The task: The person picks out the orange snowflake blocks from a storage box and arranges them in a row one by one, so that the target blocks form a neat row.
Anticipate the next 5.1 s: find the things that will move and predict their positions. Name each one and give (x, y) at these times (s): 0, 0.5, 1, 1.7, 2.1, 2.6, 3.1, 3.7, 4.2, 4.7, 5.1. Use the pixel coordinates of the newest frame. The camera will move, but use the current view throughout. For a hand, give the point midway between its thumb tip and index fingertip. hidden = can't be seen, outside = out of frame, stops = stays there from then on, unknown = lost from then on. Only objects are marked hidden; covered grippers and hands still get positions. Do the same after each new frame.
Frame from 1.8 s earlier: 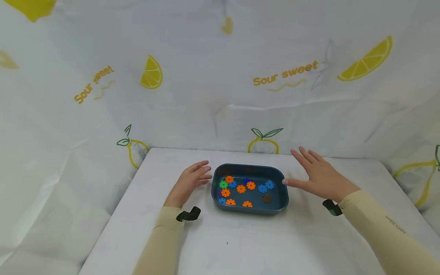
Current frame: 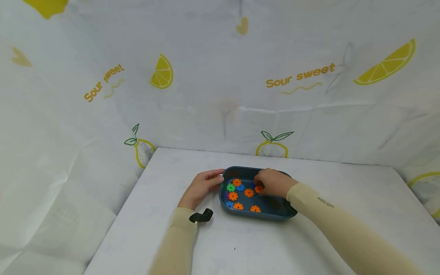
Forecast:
orange snowflake block: (259, 189) (258, 189) (259, 184) (286, 178) (310, 184) (314, 194) stops
right hand: (263, 193) (263, 192) (264, 189) (291, 179) (315, 186) (319, 196) (317, 198) (317, 199) (321, 198) (314, 185) (281, 173)

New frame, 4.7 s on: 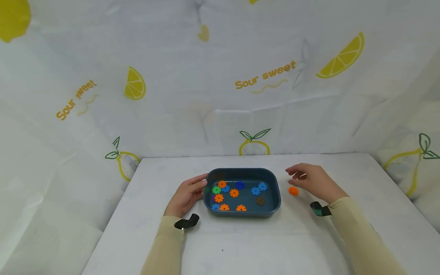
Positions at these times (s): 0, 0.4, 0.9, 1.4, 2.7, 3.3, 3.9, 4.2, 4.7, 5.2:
orange snowflake block: (234, 193) (234, 193) (234, 193) (233, 192) (234, 186) (249, 180) (278, 178) (288, 181) (302, 185) (303, 187)
right hand: (293, 178) (260, 170) (238, 185) (235, 193) (237, 189) (253, 183) (283, 179) (295, 182) (307, 186) (308, 189)

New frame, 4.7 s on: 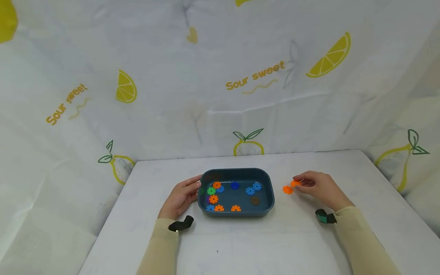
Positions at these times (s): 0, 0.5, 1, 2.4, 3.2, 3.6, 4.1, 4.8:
right hand: (300, 185) (301, 187) (300, 189) (300, 190) (266, 172) (238, 190) (236, 207) (235, 209)

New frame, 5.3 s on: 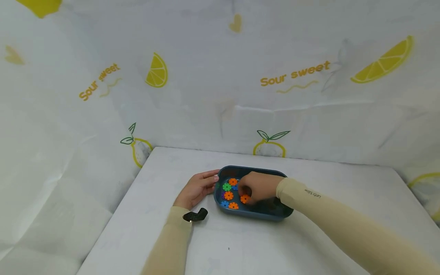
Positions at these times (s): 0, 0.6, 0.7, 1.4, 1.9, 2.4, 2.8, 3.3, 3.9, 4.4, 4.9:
orange snowflake block: (245, 199) (268, 184) (274, 184) (315, 190) (328, 194) (330, 198) (330, 198) (330, 198) (331, 198) (330, 198) hidden
right hand: (249, 203) (272, 188) (279, 188) (320, 191) (333, 197) (334, 201) (334, 200) (334, 201) (334, 201) (334, 201) (330, 193)

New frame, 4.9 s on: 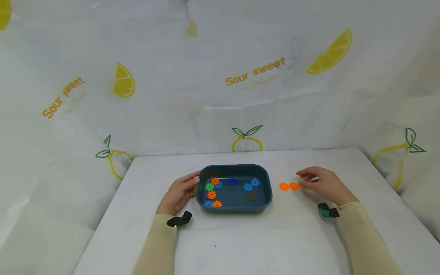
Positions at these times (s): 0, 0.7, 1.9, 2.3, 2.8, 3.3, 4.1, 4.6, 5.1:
orange snowflake block: (217, 204) (217, 204) (216, 204) (217, 202) (223, 188) (248, 174) (296, 178) (310, 182) (314, 184)
right hand: (302, 179) (239, 179) (218, 205) (218, 204) (226, 190) (253, 176) (302, 179) (316, 183) (320, 186)

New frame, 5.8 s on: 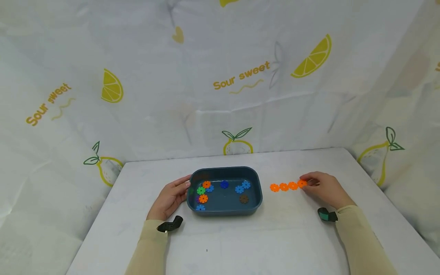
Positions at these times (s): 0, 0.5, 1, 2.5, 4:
orange snowflake block: (203, 199) (203, 199) (203, 199) (203, 197) (217, 179)
right hand: (307, 186) (307, 186) (309, 182) (204, 194) (218, 181)

